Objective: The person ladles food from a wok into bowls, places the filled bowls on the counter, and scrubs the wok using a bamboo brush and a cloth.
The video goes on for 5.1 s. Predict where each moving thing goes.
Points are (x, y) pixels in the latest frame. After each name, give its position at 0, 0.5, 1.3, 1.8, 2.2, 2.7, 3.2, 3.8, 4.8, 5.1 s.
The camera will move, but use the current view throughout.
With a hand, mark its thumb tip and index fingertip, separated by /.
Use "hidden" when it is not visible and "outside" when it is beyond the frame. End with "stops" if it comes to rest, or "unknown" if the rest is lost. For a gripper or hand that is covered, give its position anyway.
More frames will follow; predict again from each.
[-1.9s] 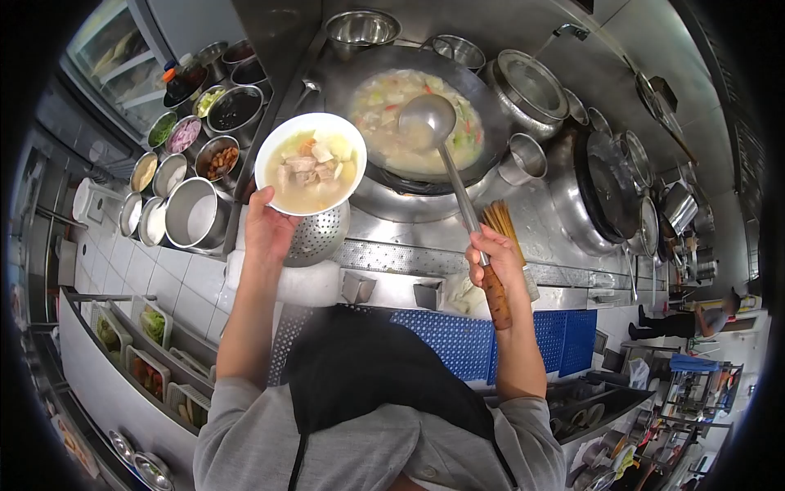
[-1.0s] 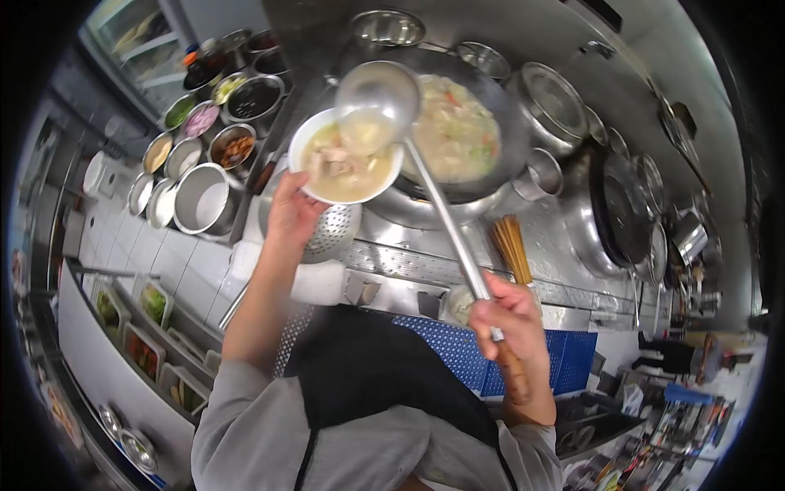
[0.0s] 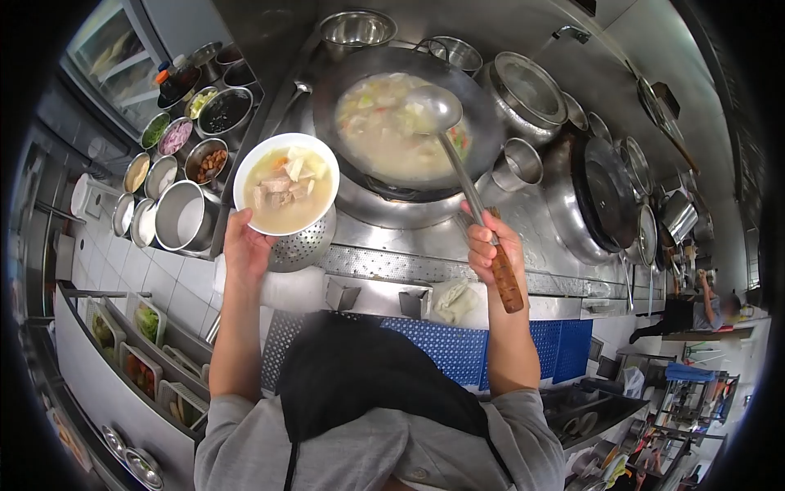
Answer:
steel ladle with wooden handle: (467, 187) (452, 196) (445, 168) (460, 178) (460, 178) (460, 178) (460, 178) (460, 178) (460, 178) hidden
white bowl: (286, 184) (295, 179) (307, 173) (352, 216) (396, 295) (432, 394) (434, 432) (430, 464) (527, 444) (527, 444)
left hand: (245, 208)/(259, 196) (253, 202)/(266, 191) (262, 195)/(273, 185) (298, 214)/(316, 202) (378, 288)/(392, 281) (455, 373)/(450, 365) (398, 363)/(397, 356) (410, 333)/(394, 312) (593, 380)/(593, 379) (588, 377)/(586, 376)
right hand: (491, 213)/(464, 203) (510, 267)/(468, 246) (461, 222)/(467, 190) (408, 258)/(409, 244) (418, 366)/(437, 340) (446, 429)/(460, 423) (445, 433)/(448, 435) (437, 433)/(435, 428) (547, 403)/(547, 402) (553, 412)/(556, 409)

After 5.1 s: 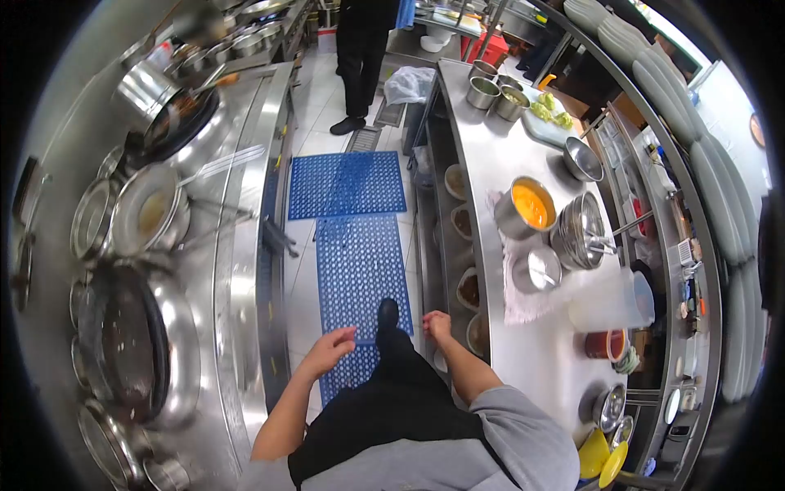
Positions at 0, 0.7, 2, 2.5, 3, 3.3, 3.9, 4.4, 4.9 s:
white bowl: hidden hidden hidden hidden hidden hidden hidden (448, 291) (443, 422)
white bowl: hidden hidden hidden (434, 48) (429, 50) (413, 36) (450, 104) (404, 332) (284, 425)
left hand: (354, 348)/(356, 332) (349, 170)/(338, 175) outside outside (334, 54)/(333, 56) (394, 35)/(400, 46) (455, 124)/(449, 144) (495, 293)/(465, 318) (493, 420)/(467, 444)
right hand: (430, 320)/(424, 317) (369, 151)/(370, 157) (428, 46)/(432, 48) (438, 51)/(442, 53) (429, 57)/(434, 61) (417, 42)/(423, 48) (454, 127)/(464, 127) (372, 339)/(373, 364) (304, 420)/(331, 426)

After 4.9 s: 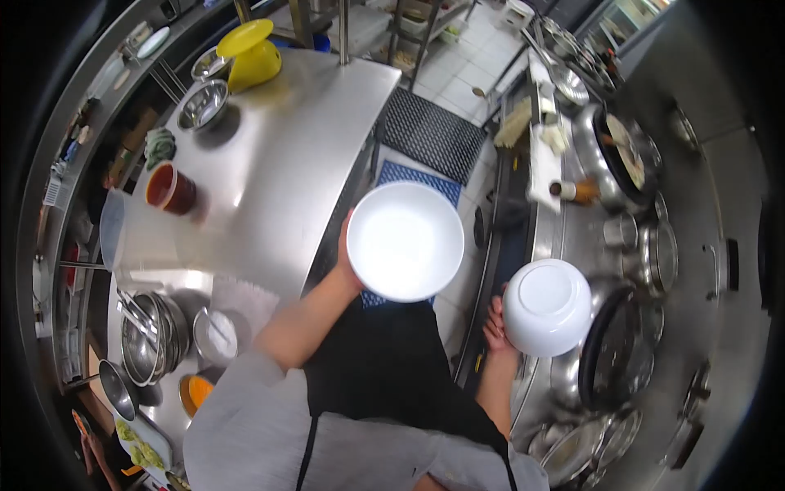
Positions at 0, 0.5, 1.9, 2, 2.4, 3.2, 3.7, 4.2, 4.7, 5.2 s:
steel ladle with wooden handle: (621, 145) (621, 145) (639, 172) (633, 165) (632, 147) (617, 117) (635, 93) (621, 82) (607, 86) (630, 155)
white bowl: (405, 241) (298, 167) (573, 56) (580, 56) (590, 57) (606, 63) (628, 90) (630, 88) (606, 74) (585, 82)
white bowl: (547, 307) (367, 89) hidden hidden hidden hidden hidden hidden hidden hidden
left hand: (351, 210)/(392, 201) (305, 155)/(336, 145) (561, 34)/(566, 51) (568, 35)/(572, 52) (580, 37)/(582, 52) (597, 49)/(596, 60) (624, 76)/(621, 83) (627, 73)/(625, 83) (597, 58)/(597, 67) (576, 65)/(575, 75)
right hand: (527, 302)/(510, 290) (406, 94)/(403, 85) (633, 161)/(643, 168) (629, 152)/(638, 160) (624, 131)/(624, 137) (623, 105)/(618, 99) (639, 83)/(634, 77) (620, 62)/(618, 67) (598, 62)/(603, 73) (620, 140)/(630, 153)

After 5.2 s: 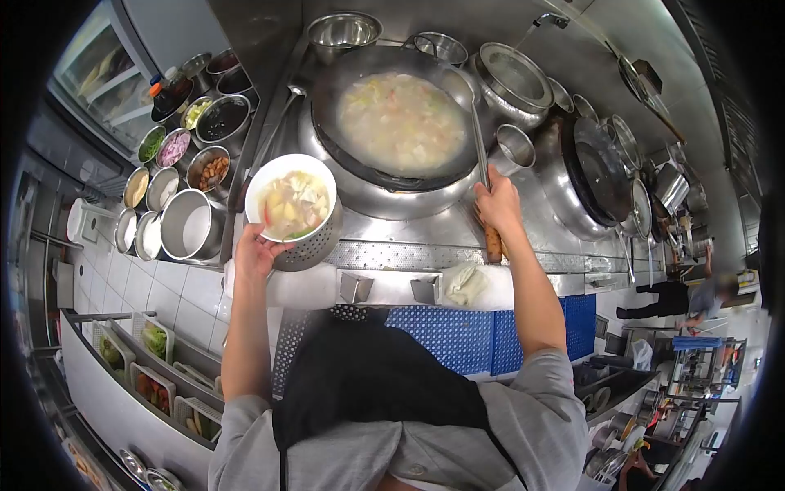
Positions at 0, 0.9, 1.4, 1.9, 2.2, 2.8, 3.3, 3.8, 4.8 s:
steel ladle with wooden handle: (481, 157) (415, 176) (433, 188) (402, 230) (370, 251) (374, 250) (457, 157) (437, 153) (411, 218)
white bowl: (291, 198) (280, 174) (287, 187) (301, 212) (291, 225) (287, 223) (294, 219) (296, 219) (290, 224)
left hand: (261, 223)/(270, 215) (249, 203)/(257, 194) (256, 213)/(264, 201) (270, 228)/(271, 221) (264, 233)/(267, 231) (259, 249)/(249, 237) (261, 234)/(267, 217) (267, 242)/(254, 220) (237, 253)/(228, 232)
right hand: (480, 186)/(491, 167) (431, 178)/(416, 184) (455, 192)/(429, 194) (440, 255)/(397, 249) (418, 284)/(389, 275) (400, 302)/(397, 264) (454, 192)/(463, 167) (448, 162)/(446, 165) (459, 266)/(414, 253)

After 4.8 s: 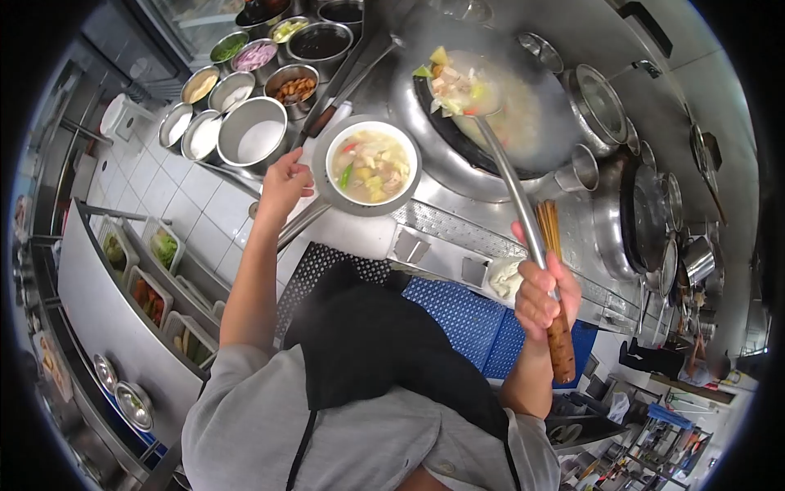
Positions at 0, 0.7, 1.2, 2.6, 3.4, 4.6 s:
steel ladle with wooden handle: (515, 196) (432, 224) (528, 162) (539, 165) stops
white bowl: (372, 163) (372, 163) (371, 163) (374, 166) (413, 178) (544, 464)
left hand: (307, 175)/(300, 152) (289, 167)/(286, 149) (335, 143)/(331, 139) (346, 129)/(349, 140) (393, 131)/(387, 136) (575, 456)/(562, 451)
right hand: (554, 253)/(516, 228) (440, 291)/(454, 254) (532, 200)/(540, 172) (389, 197)/(404, 169) (415, 235)/(458, 192) (523, 482)/(537, 483)

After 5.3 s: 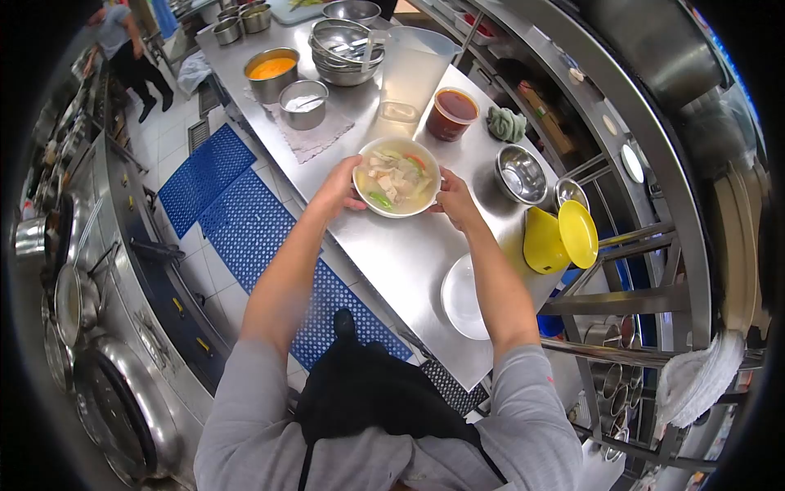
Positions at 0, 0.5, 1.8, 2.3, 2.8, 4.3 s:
white bowl: (470, 297) (470, 297) outside outside outside outside
left hand: (359, 154)/(362, 163) (446, 287)/(430, 268) outside outside outside outside
right hand: (432, 196)/(429, 165) (491, 252)/(484, 214) (390, 442)/(388, 440) (374, 472)/(363, 467) (376, 490)/(373, 490) outside

